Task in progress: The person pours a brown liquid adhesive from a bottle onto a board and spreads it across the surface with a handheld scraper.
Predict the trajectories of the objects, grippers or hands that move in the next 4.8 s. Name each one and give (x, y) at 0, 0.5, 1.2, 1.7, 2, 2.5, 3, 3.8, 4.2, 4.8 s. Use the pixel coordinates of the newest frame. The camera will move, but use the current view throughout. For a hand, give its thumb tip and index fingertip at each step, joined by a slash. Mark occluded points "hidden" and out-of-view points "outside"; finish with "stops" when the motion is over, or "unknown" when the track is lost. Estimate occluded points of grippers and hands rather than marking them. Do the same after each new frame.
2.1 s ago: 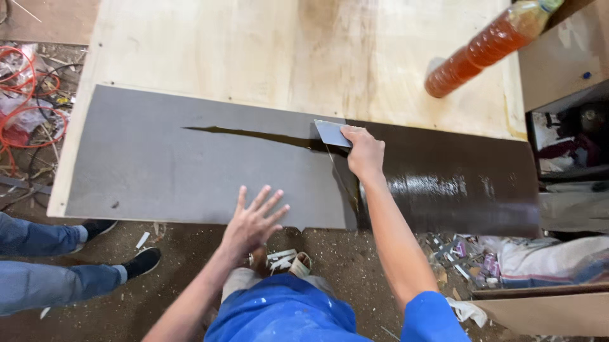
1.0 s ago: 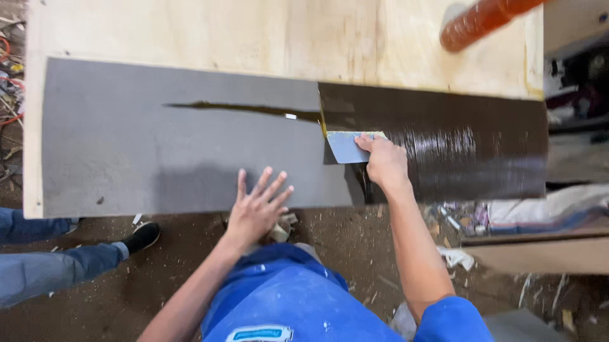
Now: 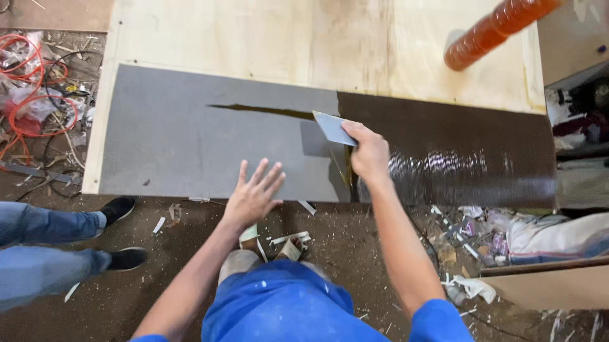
blue-gray flat scraper: (334, 128) (319, 103) (333, 129) (346, 205) (349, 196) (287, 102) (296, 99) (309, 194) (300, 192) (282, 195)
left hand: (284, 202)/(285, 176) (281, 201)/(284, 175) (279, 199)/(280, 172) (282, 200)/(283, 173) (274, 203)/(274, 173) (239, 201)/(243, 177) (236, 199)/(240, 175) (239, 196)/(242, 174) (227, 200)/(226, 173) (211, 198)/(214, 174)
right hand: (363, 146)/(342, 127) (343, 111)/(326, 99) (357, 140)/(339, 127) (370, 212)/(350, 201) (374, 225)/(347, 198) (312, 115)/(293, 99) (317, 112)/(300, 94) (327, 206)/(318, 197) (327, 216)/(298, 185) (300, 197)/(287, 193)

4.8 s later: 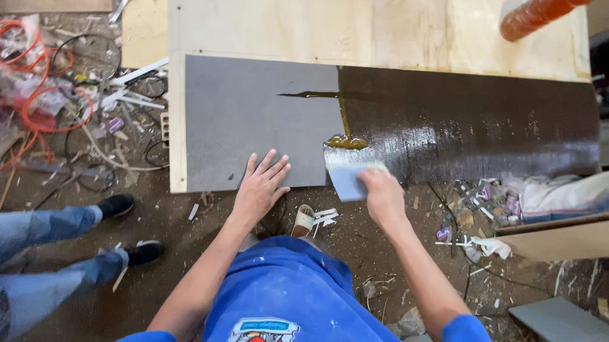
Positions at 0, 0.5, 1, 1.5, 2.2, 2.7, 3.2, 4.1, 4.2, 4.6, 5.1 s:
blue-gray flat scraper: (352, 181) (345, 101) (335, 87) (339, 94) (330, 86) (330, 88) (351, 138) (352, 170) (334, 169) (333, 215) (290, 106)
left hand: (289, 190)/(289, 166) (282, 192)/(276, 162) (279, 193)/(274, 163) (280, 191)/(274, 161) (278, 193)/(272, 161) (278, 193)/(273, 161) (278, 192)/(273, 160) (278, 194)/(273, 163) (276, 193)/(272, 160) (251, 202)/(247, 165) (229, 198)/(225, 171)
right hand: (372, 183)/(357, 179) (374, 113)/(352, 98) (357, 96)/(338, 78) (359, 103)/(345, 90) (348, 97)/(328, 77) (352, 99)/(329, 75) (378, 150)/(348, 134) (377, 181)/(352, 167) (360, 177)/(338, 164) (361, 216)/(335, 206) (314, 120)/(294, 96)

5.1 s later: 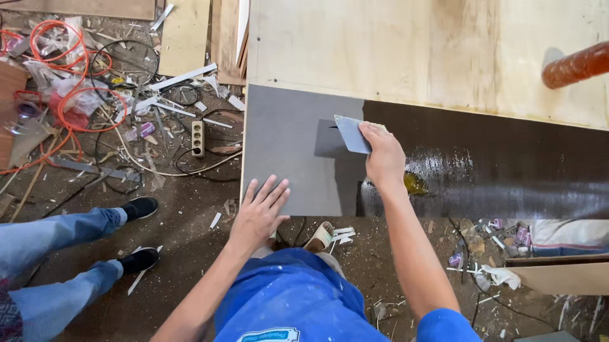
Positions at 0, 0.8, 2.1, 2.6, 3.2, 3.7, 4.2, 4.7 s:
blue-gray flat scraper: (355, 134) (353, 111) (361, 149) (329, 111) (334, 127) (331, 238) (296, 115) (298, 103)
left hand: (293, 218)/(290, 191) (292, 213)/(287, 188) (282, 213)/(277, 187) (280, 214)/(276, 189) (279, 213)/(275, 189) (278, 213)/(274, 188) (264, 216)/(260, 189) (262, 215)/(259, 189)
right hand: (378, 149)/(360, 126) (373, 122)/(354, 100) (383, 170)/(365, 138) (349, 125)/(332, 102) (355, 139)/(341, 125) (357, 246)/(338, 231) (320, 134)/(300, 108) (324, 116)/(304, 99)

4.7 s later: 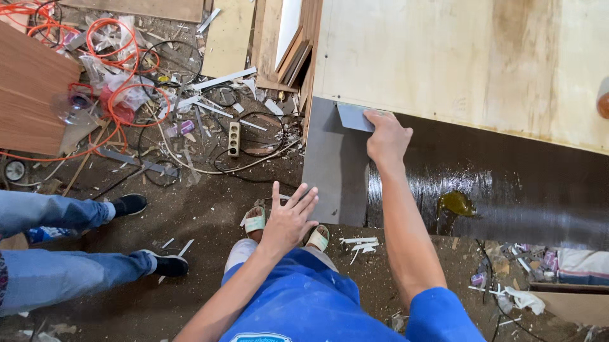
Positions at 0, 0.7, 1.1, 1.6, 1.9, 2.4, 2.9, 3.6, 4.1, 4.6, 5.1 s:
blue-gray flat scraper: (358, 117) (362, 206) (371, 219) (335, 117) (337, 112) (335, 112) (328, 134) (322, 154) (318, 172) (305, 194) (328, 178)
left hand: (320, 223)/(318, 198) (320, 221)/(317, 197) (316, 224)/(314, 197) (315, 224)/(314, 198) (313, 223)/(312, 198) (315, 222)/(314, 197) (313, 221)/(311, 199) (306, 218)/(309, 206) (301, 218)/(306, 213) (295, 223)/(296, 220) (294, 232)/(295, 214)
right hand: (383, 131)/(363, 113) (388, 217)/(368, 200) (405, 242)/(370, 209) (359, 132)/(340, 111) (358, 128)/(339, 112) (355, 129)/(337, 106) (352, 145)/(335, 132) (346, 167)/(331, 156) (328, 188)/(310, 177) (329, 207)/(316, 197) (349, 195)/(336, 182)

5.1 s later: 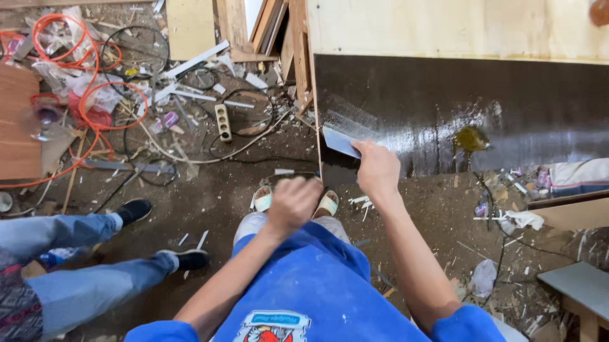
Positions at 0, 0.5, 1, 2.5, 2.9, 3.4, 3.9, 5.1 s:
blue-gray flat scraper: (343, 143) (326, 213) (382, 183) (330, 213) (355, 94) (362, 121) (379, 205) (473, 202)
left hand: (324, 202)/(319, 185) (271, 161)/(272, 160) (318, 177)/(319, 177) (281, 186)/(285, 185) (316, 177)/(318, 180) (297, 180)/(306, 181) (297, 171)/(307, 171) (307, 203)/(312, 202)
right hand: (368, 155)/(351, 145) (360, 219)/(336, 211) (406, 203)/(386, 176) (365, 221)/(341, 209) (384, 109)/(364, 94) (390, 134)/(363, 122) (412, 212)/(389, 207) (475, 217)/(475, 214)

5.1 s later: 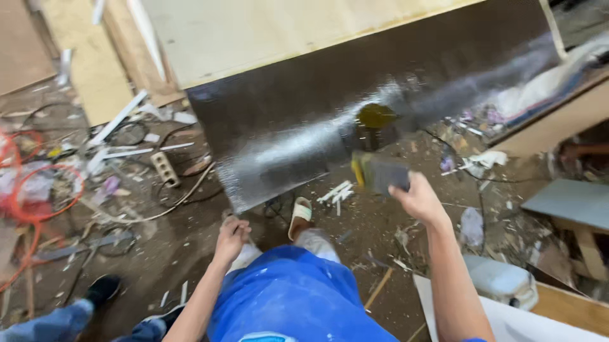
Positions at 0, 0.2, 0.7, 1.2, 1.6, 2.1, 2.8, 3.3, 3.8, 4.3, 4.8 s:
blue-gray flat scraper: (381, 175) (402, 127) (440, 86) (416, 93) (421, 96) (350, 133) (341, 145) (352, 136) (371, 197) (416, 22) (354, 37)
long gray-brown laminate sheet: (392, 87) (392, 87) (392, 87) (407, 80) (394, 96) (384, 102) (382, 103) (381, 104) (374, 97) (377, 105) (379, 105)
left hand: (243, 226)/(250, 223) (281, 217)/(287, 209) (306, 187)/(307, 182) (305, 181)/(302, 180) (292, 203)/(294, 204) (296, 209)/(289, 202) (297, 207)/(300, 199) (305, 207)/(304, 201) (299, 201)/(302, 203) (303, 201)/(300, 195) (307, 201)/(300, 200)
right hand: (386, 189)/(386, 186) (402, 142)/(398, 138) (431, 105)/(437, 91) (411, 108)/(413, 94) (414, 112)/(417, 97) (379, 134)/(356, 131) (362, 144)/(352, 146) (376, 153)/(372, 152) (392, 185)/(379, 191) (439, 42)/(428, 30) (385, 24)/(360, 23)

